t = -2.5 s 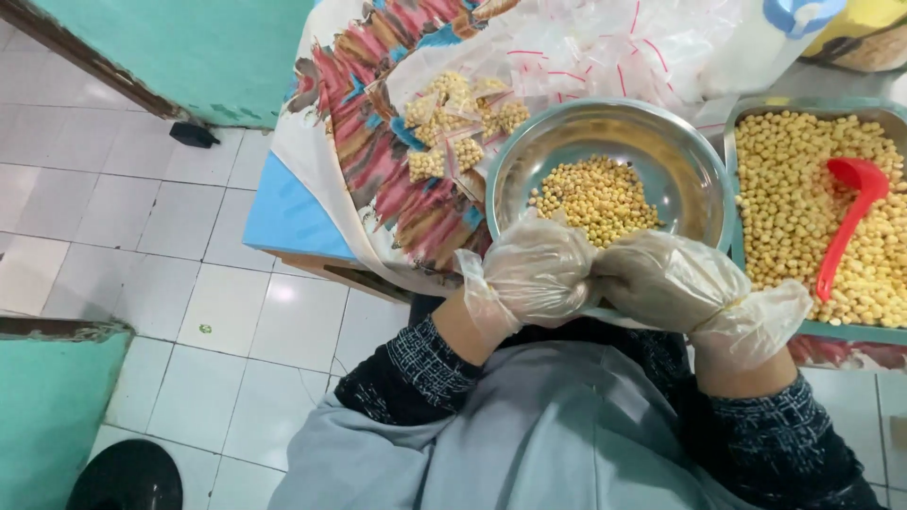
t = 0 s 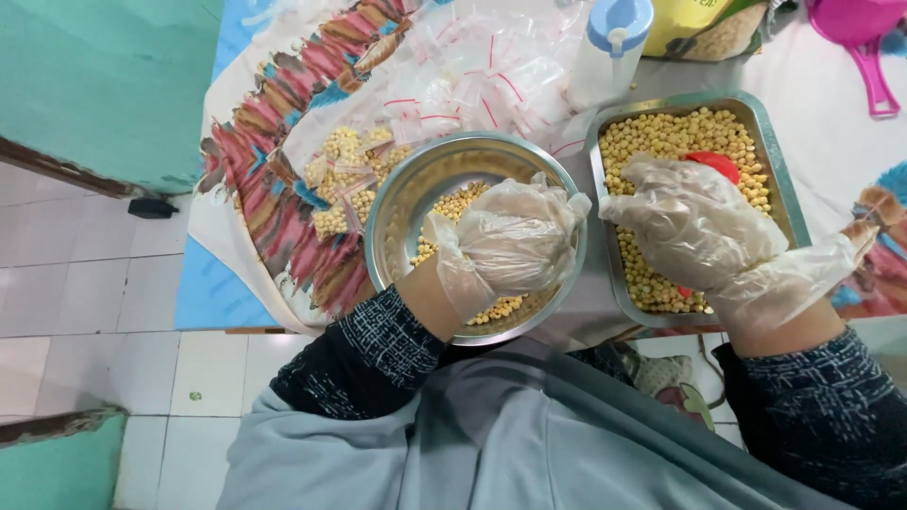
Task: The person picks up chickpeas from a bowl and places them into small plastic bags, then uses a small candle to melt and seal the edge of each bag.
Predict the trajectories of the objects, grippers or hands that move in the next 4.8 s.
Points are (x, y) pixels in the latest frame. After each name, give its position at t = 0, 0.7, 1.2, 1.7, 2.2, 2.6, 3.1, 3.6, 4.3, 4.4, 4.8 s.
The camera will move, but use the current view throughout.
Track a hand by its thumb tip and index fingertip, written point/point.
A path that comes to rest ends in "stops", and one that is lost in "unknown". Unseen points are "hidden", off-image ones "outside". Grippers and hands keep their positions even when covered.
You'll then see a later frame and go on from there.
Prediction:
small clear zip bag with red stripe: (570, 153) (570, 153) (570, 153) (570, 153) (570, 153) (570, 153) (570, 153) (570, 153) (570, 153) (570, 153) (574, 135)
round steel bowl of chickpeas: (475, 238) (475, 238) (475, 238) (475, 233) (492, 250) (492, 251) (489, 243) (481, 242) stops
left hand: (567, 249)/(577, 211) (585, 279)/(602, 198) (576, 308)/(596, 231) (482, 360)/(463, 326) (485, 368)/(474, 343) (480, 363)/(487, 334) (480, 353)/(491, 326) (479, 367)/(489, 319) (521, 274)/(543, 219) (528, 251)/(549, 198) (537, 208)/(550, 143)
right hand: (639, 219)/(613, 199) (641, 202)/(621, 178) (650, 236)/(631, 196) (499, 321)/(509, 299) (503, 344)/(519, 332) (500, 344)/(515, 334) (494, 333)/(518, 328) (500, 327)/(501, 306) (597, 205)/(598, 197) (612, 173)/(612, 172) (578, 141)/(563, 108)

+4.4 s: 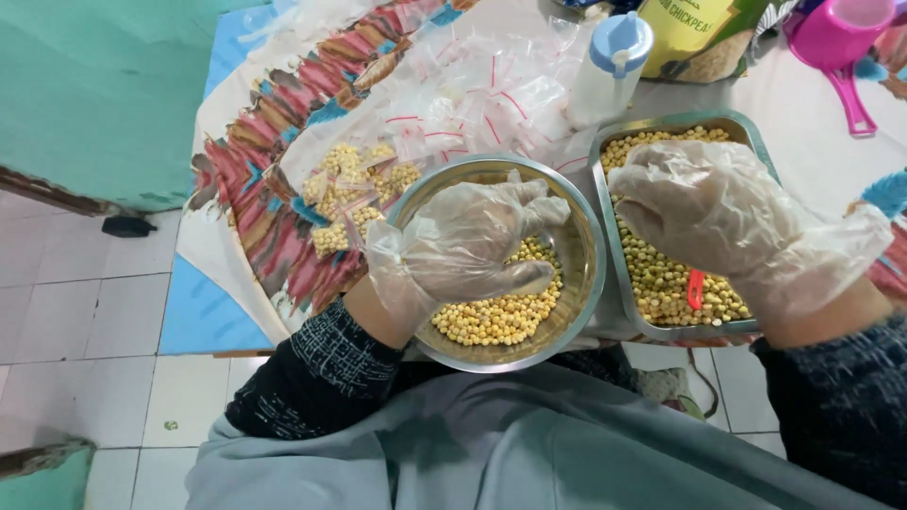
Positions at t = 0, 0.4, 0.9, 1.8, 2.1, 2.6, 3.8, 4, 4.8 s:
small clear zip bag with red stripe: (572, 167) (580, 156) (571, 156) (509, 304) (515, 311) (523, 309) (514, 314) (519, 319) (529, 319)
left hand: (547, 271)/(566, 219) (548, 228)/(561, 164) (537, 223)/(533, 159) (495, 309)/(507, 305) (488, 303)/(498, 305) (535, 330)/(516, 264) (533, 329)/(520, 273) (533, 330)/(526, 279) (545, 335)/(523, 292)
right hand: (626, 194)/(625, 193) (584, 162)/(569, 130) (596, 143)/(600, 149) (529, 290)/(538, 274) (544, 289)/(552, 274) (547, 285)/(557, 274) (533, 299)/(546, 280) (526, 316)/(536, 296) (539, 312)/(544, 297)

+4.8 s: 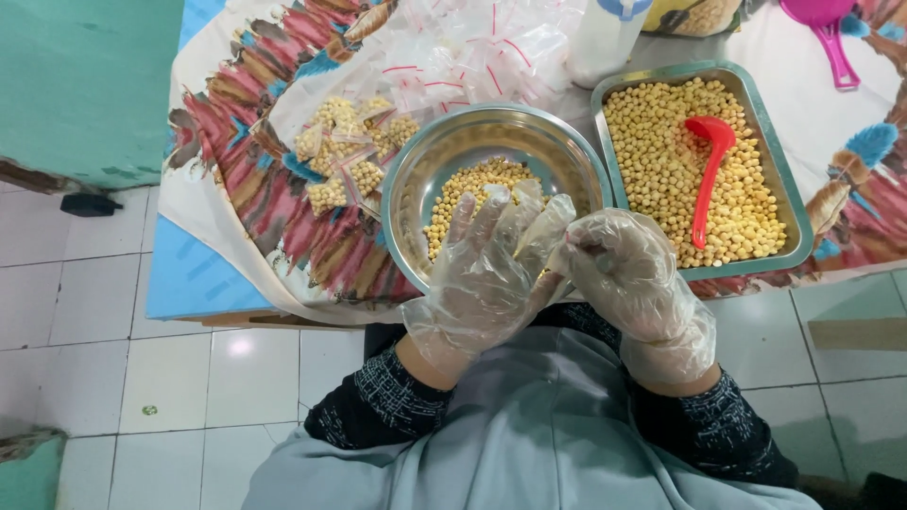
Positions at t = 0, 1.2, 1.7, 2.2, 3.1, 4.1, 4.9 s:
small clear zip bag with red stripe: (554, 252) (545, 263) (469, 229) (477, 174) (493, 176) (483, 222) (493, 226)
left hand: (568, 271)/(549, 224) (565, 258)/(569, 222) (494, 242)/(476, 192) (495, 185)/(482, 141) (506, 193)/(497, 142) (506, 229)/(486, 182) (515, 233)/(494, 225)
right hand: (562, 248)/(568, 232) (545, 257)/(556, 235) (551, 247)/(554, 237) (507, 221)/(505, 176) (493, 229)/(498, 190) (525, 228)/(495, 213) (521, 201)/(505, 198)

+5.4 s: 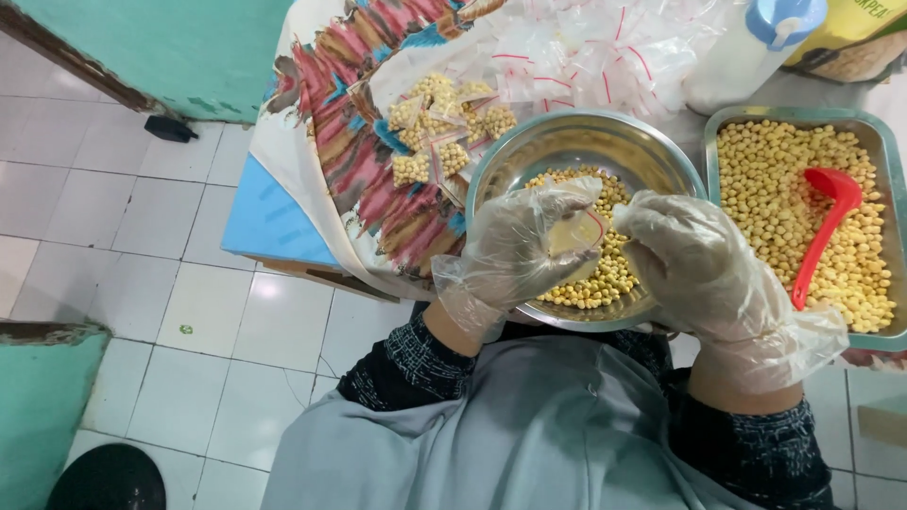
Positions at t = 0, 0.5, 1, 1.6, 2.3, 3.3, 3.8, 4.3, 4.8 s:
small clear zip bag with red stripe: (574, 234) (586, 245) (594, 238) (607, 229) stops
left hand: (600, 246)/(586, 200) (612, 255)/(606, 210) (619, 256)/(611, 205) (624, 243)/(621, 197) (612, 255)/(608, 212) (624, 253)/(619, 206) (609, 245)/(623, 206) (623, 242)/(616, 199) (622, 255)/(620, 209)
right hand: (630, 232)/(619, 224) (585, 286)/(585, 251) (605, 284)/(605, 270) (623, 262)/(616, 254) (631, 226)/(635, 222) (608, 265)/(602, 254) (643, 220)/(636, 235) (631, 260)/(641, 237) (576, 279)/(585, 245)

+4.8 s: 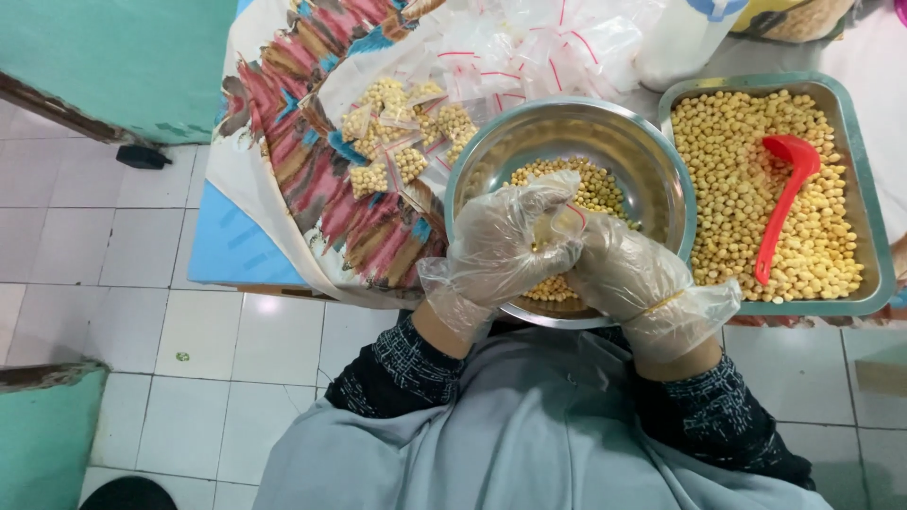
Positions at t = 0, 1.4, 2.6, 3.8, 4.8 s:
small clear zip bag with red stripe: (561, 224) (554, 224) (580, 208) (538, 193) (560, 187)
left hand: (580, 243)/(573, 196) (573, 236)/(558, 191) (594, 234)/(595, 182) (556, 212)/(547, 151) (576, 210)/(572, 156)
right hand: (547, 269)/(553, 233) (590, 236)/(593, 215) (611, 191)/(642, 212) (595, 245)/(570, 258) (643, 179)/(647, 195)

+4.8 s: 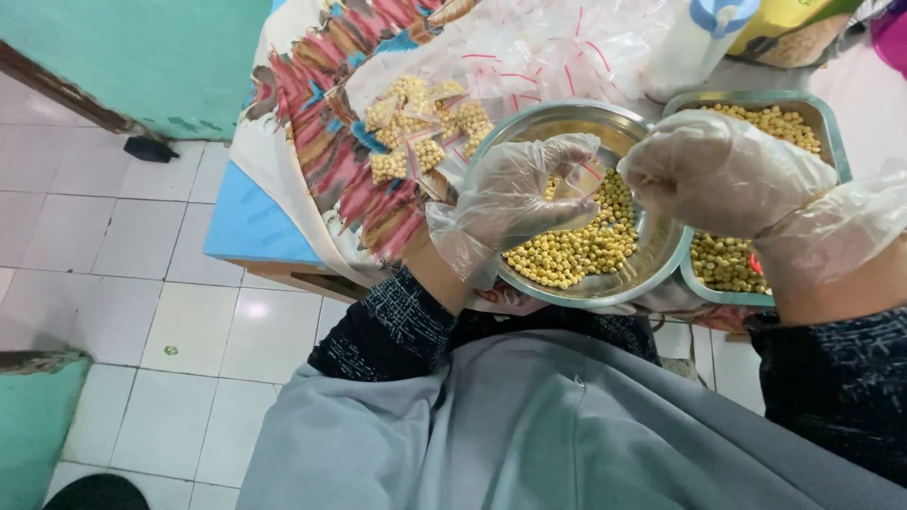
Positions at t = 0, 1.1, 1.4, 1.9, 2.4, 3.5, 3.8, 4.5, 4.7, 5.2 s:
small clear zip bag with red stripe: (578, 181) (584, 133) (578, 105) (579, 157) (601, 183) (562, 167) (560, 179) (578, 200) (579, 202) (572, 171)
left hand: (593, 202)/(590, 154) (595, 161)/(598, 111) (587, 130)/(594, 79) (585, 187)/(598, 138) (607, 212)/(629, 176) (566, 186)/(581, 143) (559, 212)/(582, 164) (577, 232)/(600, 199) (576, 230)/(603, 195) (580, 196)/(591, 158)
right hand: (654, 178)/(657, 192) (619, 220)/(616, 203) (577, 252)/(575, 230) (618, 213)/(617, 234) (646, 160)/(619, 153) (589, 255)/(575, 239) (613, 204)/(615, 215) (578, 187)/(573, 192) (589, 181)/(582, 188) (580, 265)/(586, 238)

